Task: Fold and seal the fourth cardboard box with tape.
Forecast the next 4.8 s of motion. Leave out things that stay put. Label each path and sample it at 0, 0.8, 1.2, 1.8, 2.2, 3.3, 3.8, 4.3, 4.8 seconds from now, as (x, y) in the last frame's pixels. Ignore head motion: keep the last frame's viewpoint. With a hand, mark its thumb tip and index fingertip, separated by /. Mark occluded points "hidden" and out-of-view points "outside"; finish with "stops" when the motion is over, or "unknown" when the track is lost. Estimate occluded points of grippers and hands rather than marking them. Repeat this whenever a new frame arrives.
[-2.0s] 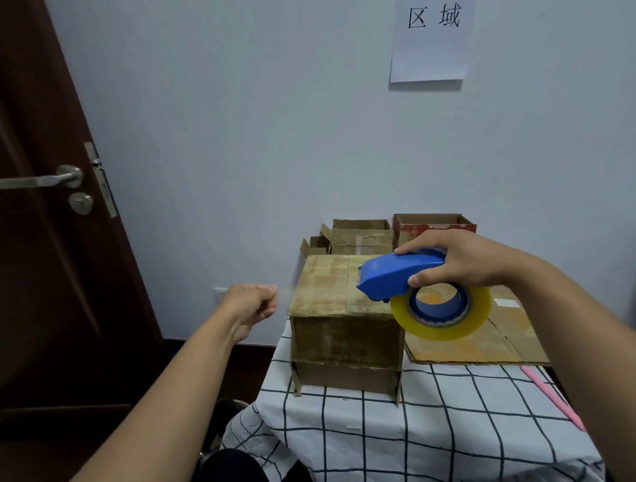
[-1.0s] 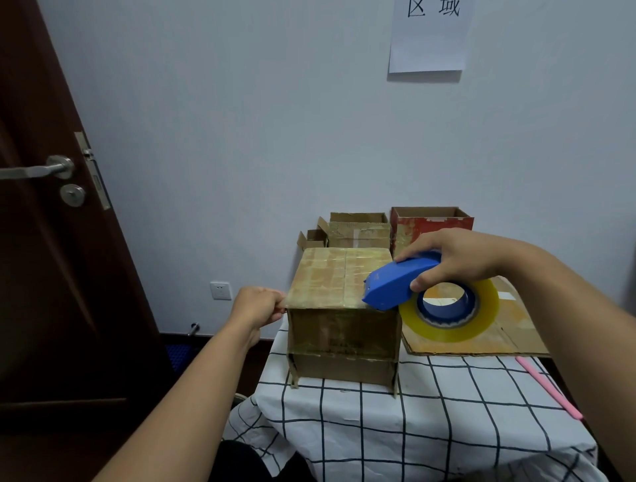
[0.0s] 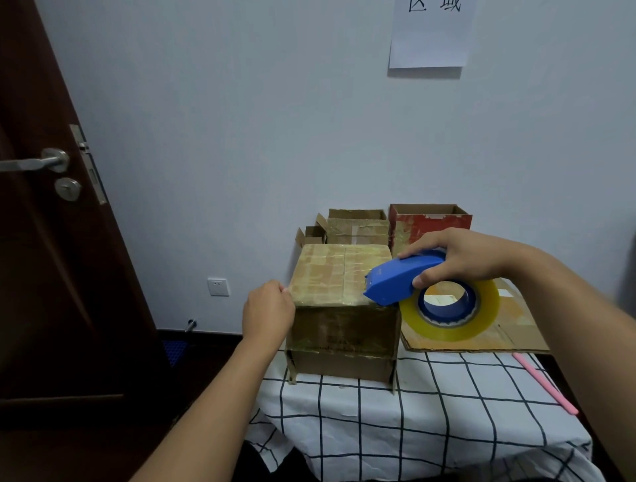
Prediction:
blue tape dispenser with yellow roll: (434, 293) (434, 295) (453, 304) (471, 320) (479, 323) (456, 352) (469, 367) (454, 371) (454, 385)
small taped cardboard box with barcode: (343, 311) (346, 310) (347, 312) (356, 308) (355, 304) (353, 302) (350, 305) stops
left hand: (284, 284)/(284, 299) (340, 313)/(332, 280) (334, 308)/(333, 283) (368, 323)/(367, 273) (393, 313)/(391, 284) (395, 313)/(403, 289) (395, 311)/(402, 288) (401, 310)/(407, 288) (403, 313)/(406, 286)
right hand: (410, 282)/(396, 259) (408, 280)/(394, 259) (437, 286)/(420, 265) (452, 308)/(439, 279) (475, 312)/(456, 283) (450, 359)/(450, 322) (465, 360)/(462, 345) (452, 397)/(449, 360) (448, 382)/(447, 357)

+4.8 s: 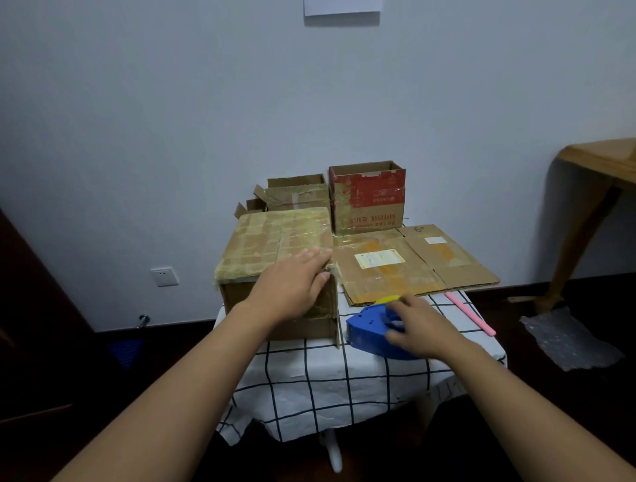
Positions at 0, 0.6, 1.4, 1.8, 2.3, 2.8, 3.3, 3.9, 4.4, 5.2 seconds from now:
blue tape dispenser with yellow roll: (388, 330) (371, 317) stops
small taped cardboard box with barcode: (278, 273) (277, 270) (271, 270) (270, 272) (264, 272) (266, 270) stops
left hand: (328, 270)/(331, 244) (326, 274)/(327, 244) (291, 275)/(275, 222) (236, 306)/(212, 277) (229, 272)/(212, 275) (245, 277)/(222, 264) (268, 276)/(220, 266) (216, 279)/(209, 276) (215, 281)/(213, 284) (214, 282)/(211, 261)
right hand: (382, 328)/(381, 306) (345, 276)/(334, 265) (321, 295)/(350, 249) (312, 296)/(335, 255) (315, 266)/(327, 259) (306, 275)/(319, 255) (284, 273)/(318, 265) (319, 272)/(315, 255) (326, 271)/(326, 273) (325, 276)/(322, 255)

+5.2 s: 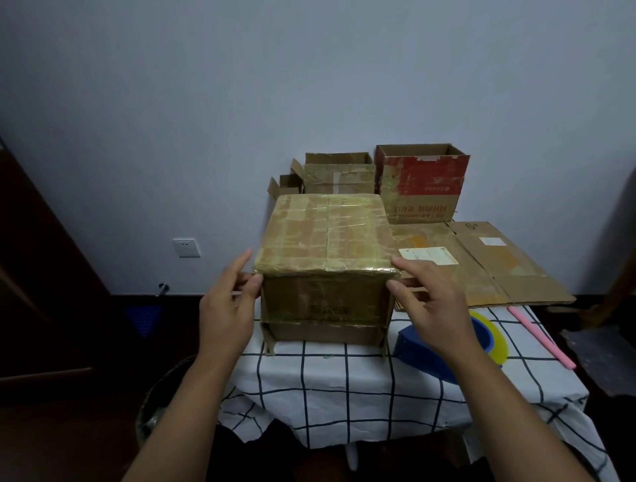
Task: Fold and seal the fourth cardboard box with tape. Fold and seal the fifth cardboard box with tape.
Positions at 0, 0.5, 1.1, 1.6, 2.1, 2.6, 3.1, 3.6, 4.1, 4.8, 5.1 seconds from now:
small taped cardboard box with barcode: (327, 268) (326, 269) (324, 270) (324, 269) (322, 270) (316, 204) (313, 220) (308, 275) (301, 263) (301, 221) (299, 218)
left hand: (255, 276)/(254, 251) (262, 282)/(263, 259) (264, 278)/(262, 265) (264, 278)/(259, 274) (269, 236)/(276, 257) (247, 247)/(246, 219) (237, 245)/(251, 229) (253, 301)/(267, 289) (267, 278)/(250, 264) (277, 238)/(257, 218) (279, 235)/(254, 215)
right hand: (391, 285)/(389, 258) (384, 287)/(390, 264) (383, 281)/(385, 264) (375, 284)/(384, 273) (374, 235)/(371, 254) (383, 247)/(378, 209) (383, 239)/(358, 238) (373, 262)/(344, 267) (333, 286)/(354, 250) (325, 242)/(348, 205) (324, 238)/(350, 204)

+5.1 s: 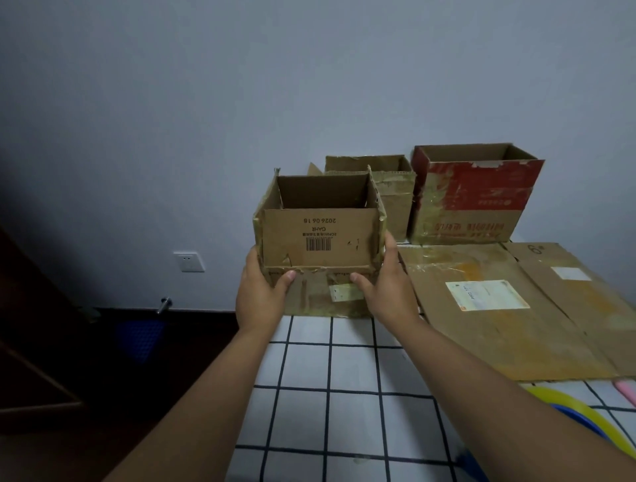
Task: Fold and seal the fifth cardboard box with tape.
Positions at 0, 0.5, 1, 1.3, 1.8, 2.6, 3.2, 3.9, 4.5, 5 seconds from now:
small taped cardboard box with barcode: (320, 245) (329, 231) stops
larger cardboard box with white label: (517, 308) (517, 308) (513, 307) (513, 303) (525, 268) (367, 206) (277, 272) (312, 337) (310, 357) (319, 353)
left hand: (293, 269)/(260, 242) (395, 329)/(381, 295) (462, 342)/(437, 315) (452, 325)/(419, 297) (474, 303)/(468, 276) (199, 384)/(184, 327) (167, 423)/(107, 375) (228, 469)/(155, 376) (171, 436)/(86, 385) (144, 402)/(151, 361)
right hand: (353, 274)/(388, 228) (473, 326)/(471, 289) (570, 368)/(557, 351) (574, 376)/(557, 359) (615, 366)/(598, 340) (617, 312)/outside (443, 372)/(425, 289) (412, 454)/(457, 340) (433, 452)/(469, 337) (465, 417)/(472, 375)

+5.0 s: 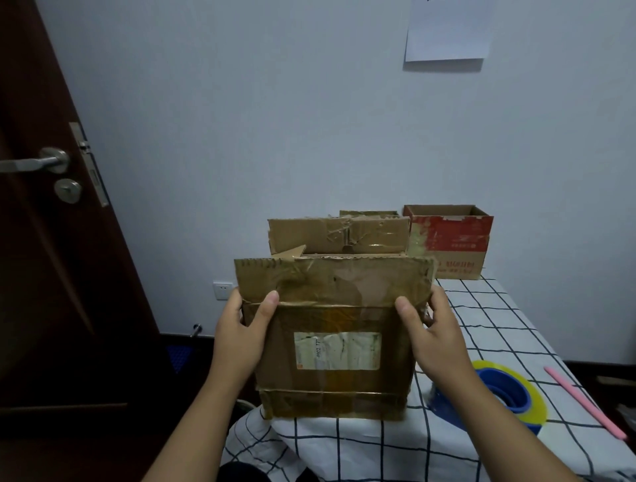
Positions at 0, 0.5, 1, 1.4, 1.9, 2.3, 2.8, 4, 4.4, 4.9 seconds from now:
blue tape dispenser with yellow roll: (495, 397) (495, 397) (495, 397) (495, 397) (495, 397) (495, 397) (495, 397) (481, 400) (485, 397) (525, 335)
larger cardboard box with white label: (336, 321) (344, 316) (341, 319) (337, 317) (335, 328) (337, 329) (337, 329) (345, 328) (347, 303) (356, 315)
left hand: (272, 294)/(269, 285) (278, 286)/(239, 256) (277, 289)/(277, 281) (296, 273)/(284, 209) (328, 290)/(302, 264) (330, 312)/(315, 264) (329, 312)/(315, 266) (341, 317)/(324, 260) (338, 286)/(325, 235) (356, 296)/(340, 248)
right hand: (397, 301)/(400, 285) (411, 294)/(444, 254) (406, 302)/(398, 284) (394, 308)/(397, 286) (394, 305)/(397, 284) (344, 316)/(355, 259) (347, 318)/(358, 259) (476, 417)/(490, 395) (487, 427)/(490, 401) (534, 372)/(559, 360)

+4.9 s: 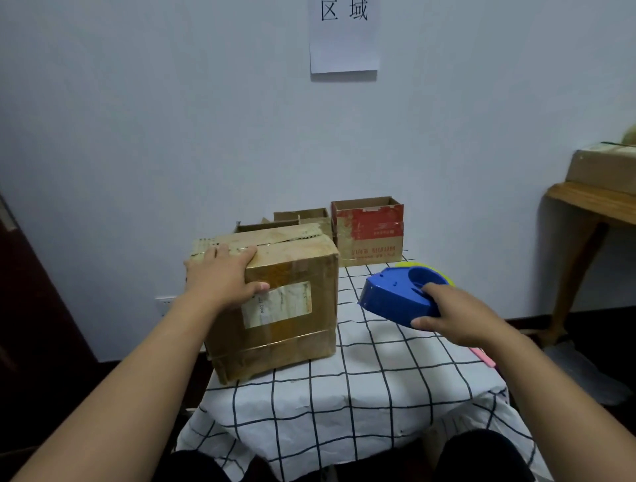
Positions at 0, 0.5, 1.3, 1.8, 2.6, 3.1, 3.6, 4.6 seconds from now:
blue tape dispenser with yellow roll: (406, 295) (282, 181) (269, 201) (262, 196) (248, 195) (211, 177) (212, 183) (252, 183)
larger cardboard box with white label: (268, 299) (295, 307) stops
left hand: (269, 283)/(254, 244) (294, 294)/(275, 248) (247, 216)/(250, 206) (254, 187)/(270, 176) (250, 186)/(254, 200) (234, 218)/(240, 206) (240, 207)/(243, 215) (240, 204)/(243, 202)
right hand: (412, 323)/(427, 310) (335, 212)/(336, 205) (322, 192)/(312, 204) (316, 191)/(306, 205) (304, 187)/(296, 203) (276, 192)/(272, 174) (270, 200)/(271, 182) (286, 196)/(289, 193)

